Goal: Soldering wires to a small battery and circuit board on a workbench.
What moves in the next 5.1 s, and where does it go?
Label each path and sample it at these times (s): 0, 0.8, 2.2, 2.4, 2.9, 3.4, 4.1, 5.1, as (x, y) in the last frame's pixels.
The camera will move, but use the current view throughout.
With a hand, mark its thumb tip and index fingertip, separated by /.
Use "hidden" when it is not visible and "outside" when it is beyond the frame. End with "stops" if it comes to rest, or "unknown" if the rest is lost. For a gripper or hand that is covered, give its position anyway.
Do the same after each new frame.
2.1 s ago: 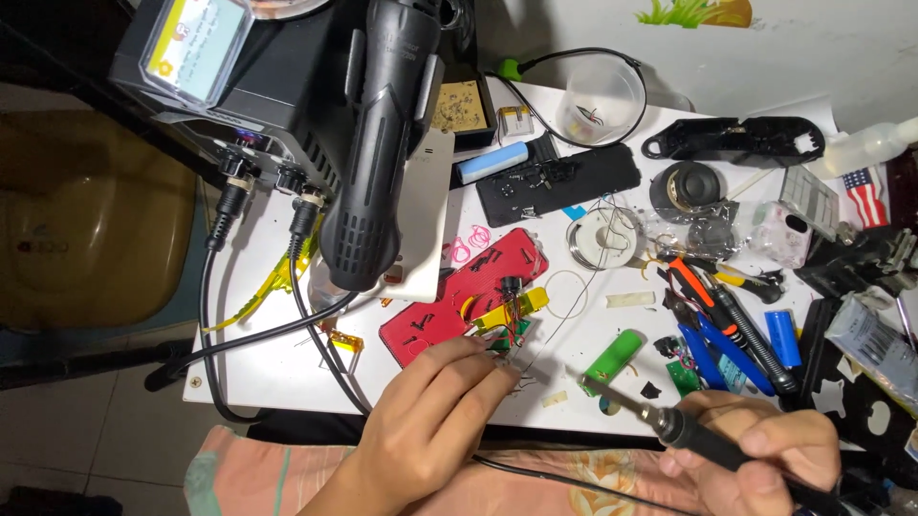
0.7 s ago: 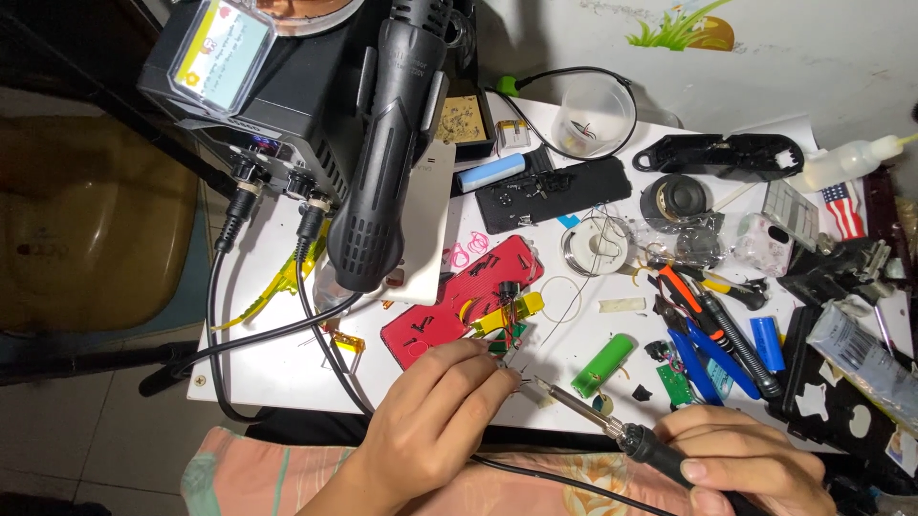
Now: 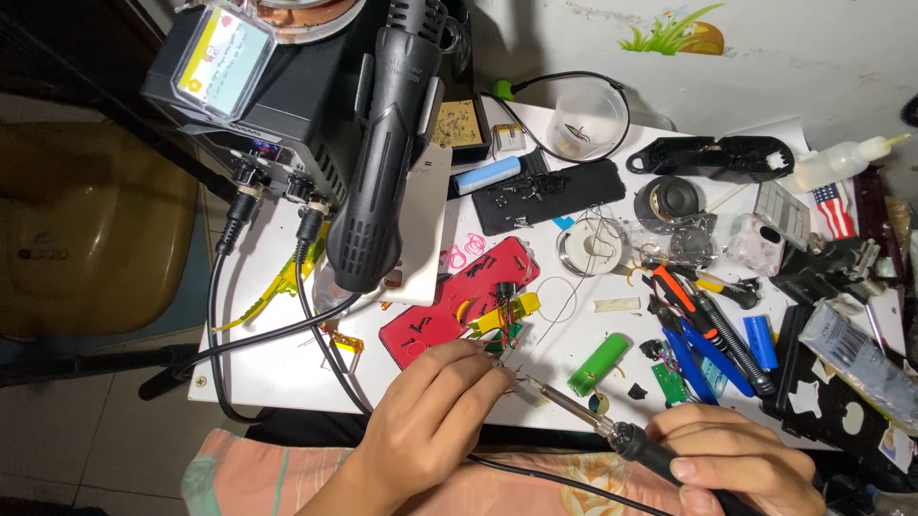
black-handled soldering iron: (640, 446) (638, 448) (656, 436) (659, 435) (665, 432) (667, 435) (644, 452) (562, 384)
thin red and black wire pair: (514, 377) (512, 378) hidden hidden hidden hidden (513, 383) (515, 403)
left hand: (488, 387)/(500, 370) (484, 392)/(497, 371) (467, 390)/(478, 381) (462, 389)/(485, 382) (499, 417)/(491, 385) (491, 404)/(482, 385) (503, 393)/(492, 369) (505, 423)/(498, 391)
right hand: (688, 478)/(681, 468) (685, 487)/(678, 472) (711, 478)/(700, 453) (713, 480)/(704, 456) (720, 474)/(709, 450) (724, 480)/(712, 455) (698, 486)/(681, 467) (531, 418)/(563, 445)

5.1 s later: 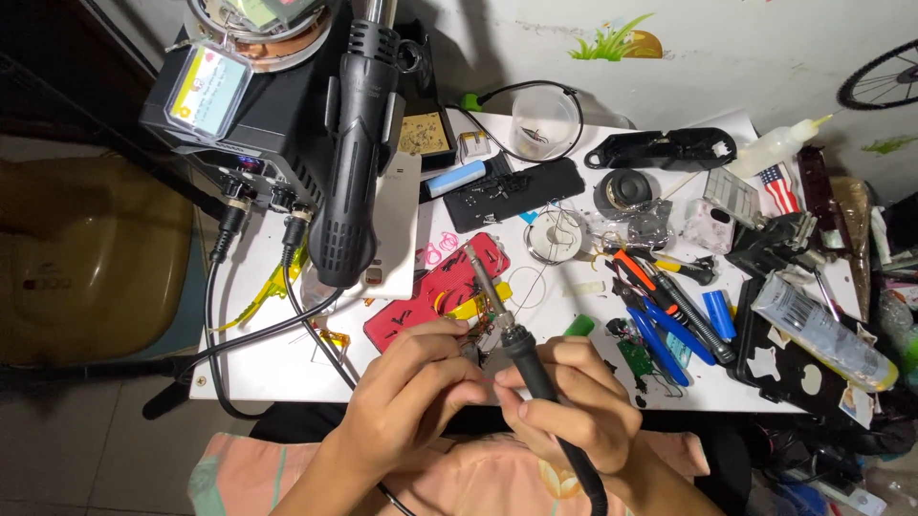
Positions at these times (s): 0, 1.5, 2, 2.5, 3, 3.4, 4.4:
black-handled soldering iron: (525, 355) (603, 412) (600, 416) (595, 418) (594, 420) (599, 418) (650, 221)
left hand: (475, 393)/(470, 368) (470, 373)/(463, 359) (467, 375)/(462, 363) (467, 377)/(462, 365) (469, 378)/(466, 367) (472, 376)/(466, 364) (461, 364)/(461, 361)
right hand: (501, 389)/(527, 408) (662, 425)/(648, 423) (653, 433)/(642, 431) (646, 435)/(635, 433) (642, 439)/(631, 436) (645, 435)/(633, 432) (682, 224)/(661, 223)

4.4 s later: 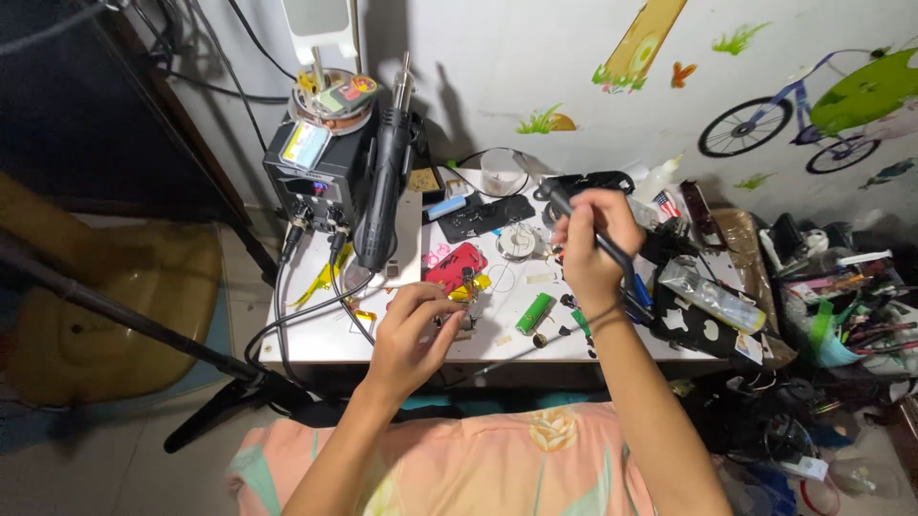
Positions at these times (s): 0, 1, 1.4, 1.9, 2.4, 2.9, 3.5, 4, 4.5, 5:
black-handled soldering iron: (564, 204) (531, 198) (616, 263) (554, 284) (538, 273) (522, 264) (533, 256) (530, 256) (563, 252) (542, 280)
green battery with circuit strip: (535, 312) (535, 312) (535, 312) (535, 312) (535, 312) (525, 298) (531, 286) (540, 279) (531, 267) (531, 267)
thin red and black wire pair: hidden hidden hidden (507, 323) (508, 321) (510, 321) (514, 297) hidden hidden hidden
left hand: (458, 313)/(459, 308) (460, 313)/(460, 308) (470, 317)/(474, 315) (502, 321)/(492, 325) (512, 339)/(495, 323) (504, 326)/(499, 321) (510, 295)/(502, 303) (512, 295)/(499, 308) (507, 290)/(498, 308) (488, 287)/(485, 293)
right hand: (580, 201)/(571, 205) (532, 198)/(529, 193) (641, 290)/(620, 280) (551, 323)/(558, 307) (533, 304)/(536, 291) (517, 311)/(525, 285) (519, 297)/(531, 279) (523, 296)/(529, 282) (555, 283)/(550, 271) (535, 315)/(530, 306)

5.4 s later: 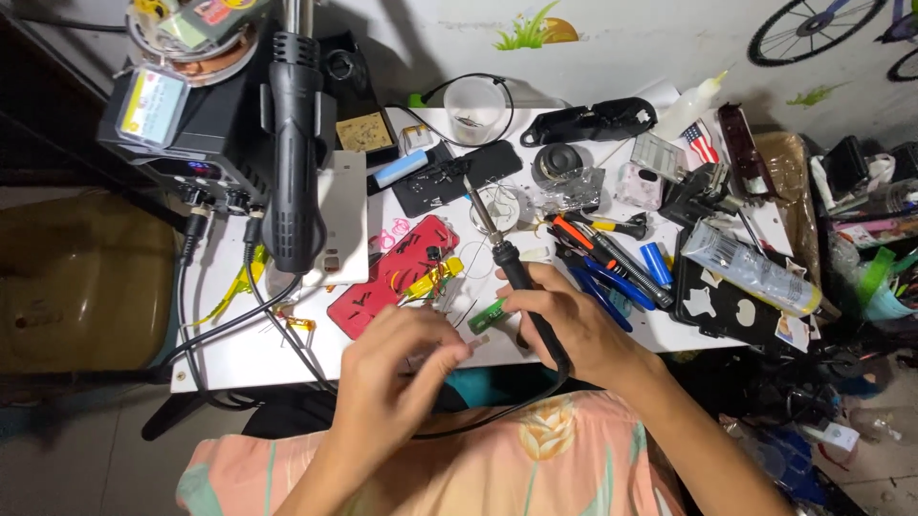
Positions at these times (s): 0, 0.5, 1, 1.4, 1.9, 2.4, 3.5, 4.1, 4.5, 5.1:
black-handled soldering iron: (514, 269) (513, 269) (511, 262) (512, 266) (506, 267) (503, 268) (456, 241) (467, 230) (477, 227) (517, 211)
thin red and black wire pair: (475, 343) (440, 332) (439, 318) (396, 290) (415, 310) (428, 325) (438, 297) (437, 289) (442, 283) (464, 277)
left hand: (467, 347)/(457, 352) (433, 338)/(433, 338) (420, 311)/(422, 319) (390, 271)/(395, 282) (401, 307)/(405, 313) (407, 320)/(415, 323) (442, 314)/(442, 291) (438, 301)/(435, 300) (442, 303)/(437, 300) (443, 296)/(444, 280)
right hand: (527, 315)/(509, 302) (509, 318)/(511, 302) (526, 302)/(509, 292) (507, 318)/(506, 305) (509, 311)/(504, 298) (503, 321)/(500, 302) (445, 291)/(444, 281) (444, 286)/(457, 276) (449, 284)/(457, 277) (476, 278)/(510, 267)

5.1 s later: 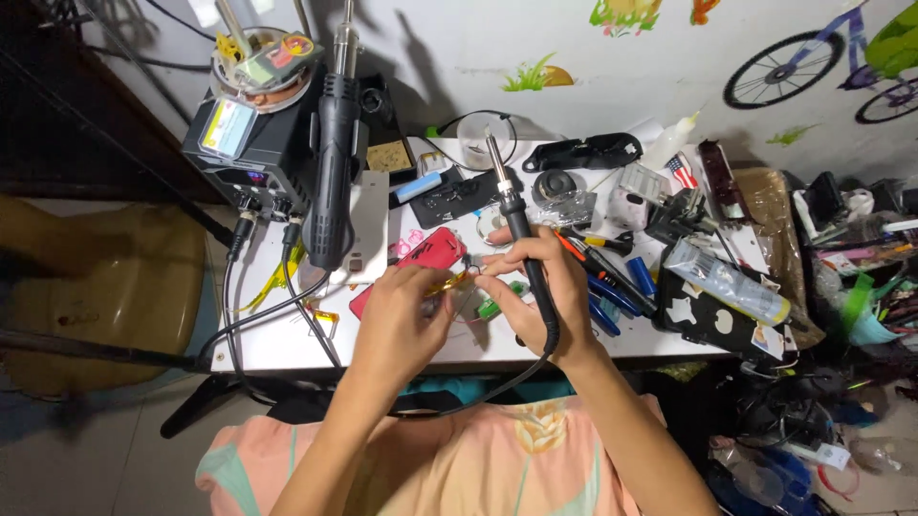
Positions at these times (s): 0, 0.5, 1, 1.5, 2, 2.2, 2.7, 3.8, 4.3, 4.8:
black-handled soldering iron: (516, 218) (550, 233) (526, 257) (514, 261) (514, 261) (513, 261) (516, 262) (520, 283) (526, 285) (530, 282)
thin red and black wire pair: (470, 272) (473, 322) (480, 331) (478, 328) (476, 323) (474, 328) (484, 345) hidden (491, 324) (495, 333)
left hand: (451, 294)/(453, 281) (477, 455)/(506, 366) (494, 378)/(482, 377) (483, 391)/(481, 377) (491, 393)/(490, 364) (482, 373)/(482, 363) (468, 344)/(477, 339) (500, 330)/(487, 335) (493, 326)/(491, 318) (492, 325)/(487, 323)
right hand: (480, 274)/(510, 264) (505, 313)/(546, 276) (498, 342)/(531, 296) (491, 342)/(519, 293) (492, 332)/(517, 294) (492, 336)/(519, 295) (518, 301)/(514, 288) (518, 321)/(522, 306) (517, 329)/(522, 310) (527, 321)/(529, 308)

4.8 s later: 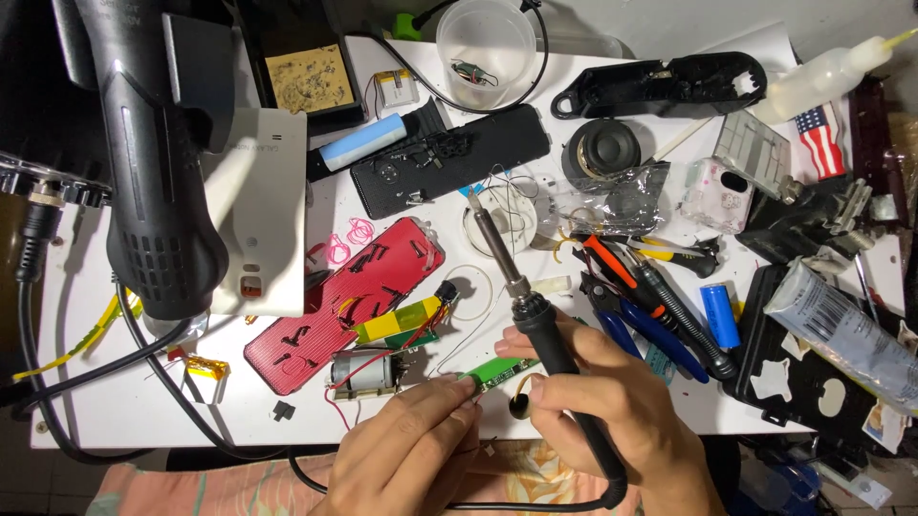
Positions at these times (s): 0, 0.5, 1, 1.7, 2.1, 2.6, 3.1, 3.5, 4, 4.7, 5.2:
black-handled soldering iron: (546, 333) (676, 412) (668, 461) (624, 451) (619, 449) (617, 446) (615, 446) (617, 447) (613, 447) (628, 448) (651, 445)
left hand: (478, 418)/(469, 413) (481, 418)/(474, 407) (484, 416)/(477, 405) (487, 411)/(478, 405) (489, 414)/(480, 408) (503, 457)/(484, 410) (506, 468)/(487, 407) (493, 427)/(483, 409) (490, 429)/(481, 406) (489, 428)/(480, 409) (494, 422)/(485, 406)
right hand: (534, 393)/(541, 391) (722, 438)/(632, 377) (728, 492)/(724, 475) (680, 477)/(664, 460) (674, 475)/(655, 460) (673, 472)/(653, 457) (670, 465)/(652, 457) (673, 465)/(656, 457) (663, 465)/(645, 459) (681, 481)/(662, 461) (711, 477)/(696, 460)

